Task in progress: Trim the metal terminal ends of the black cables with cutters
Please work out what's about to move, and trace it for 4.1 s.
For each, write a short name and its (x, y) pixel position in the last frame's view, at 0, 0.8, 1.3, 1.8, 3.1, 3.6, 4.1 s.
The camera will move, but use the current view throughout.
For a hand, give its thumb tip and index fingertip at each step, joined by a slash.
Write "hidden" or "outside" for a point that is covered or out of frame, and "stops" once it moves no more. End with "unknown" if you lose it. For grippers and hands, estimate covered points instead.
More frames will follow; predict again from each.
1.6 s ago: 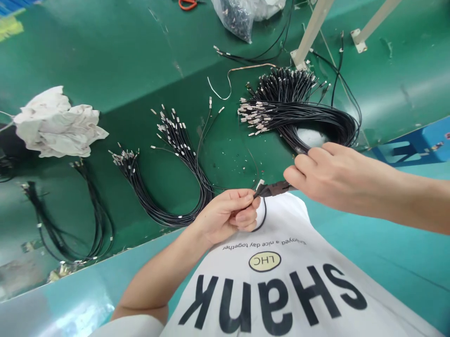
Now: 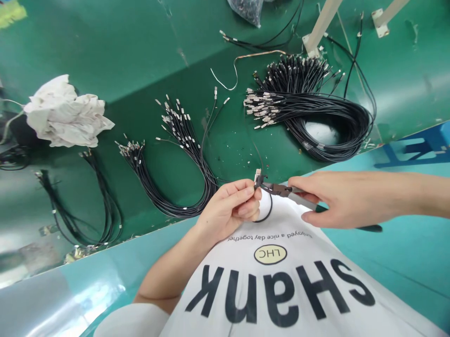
metal cutters with dark green handles: (298, 196) (298, 198) (299, 198) (298, 198) (326, 182) (359, 176) (377, 192)
right hand: (307, 216)/(311, 207) (306, 216)/(312, 209) (304, 220)/(314, 209) (305, 222)/(309, 210) (343, 221)/(332, 198) (393, 225)/(358, 193) (395, 225)/(385, 205)

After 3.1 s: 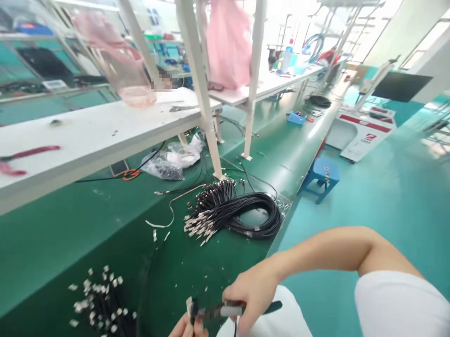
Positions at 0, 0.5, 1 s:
metal cutters with dark green handles: (229, 310) (248, 285) (259, 292)
right hand: outside/(239, 321) (280, 312)/(260, 295) (276, 315)/(271, 296)

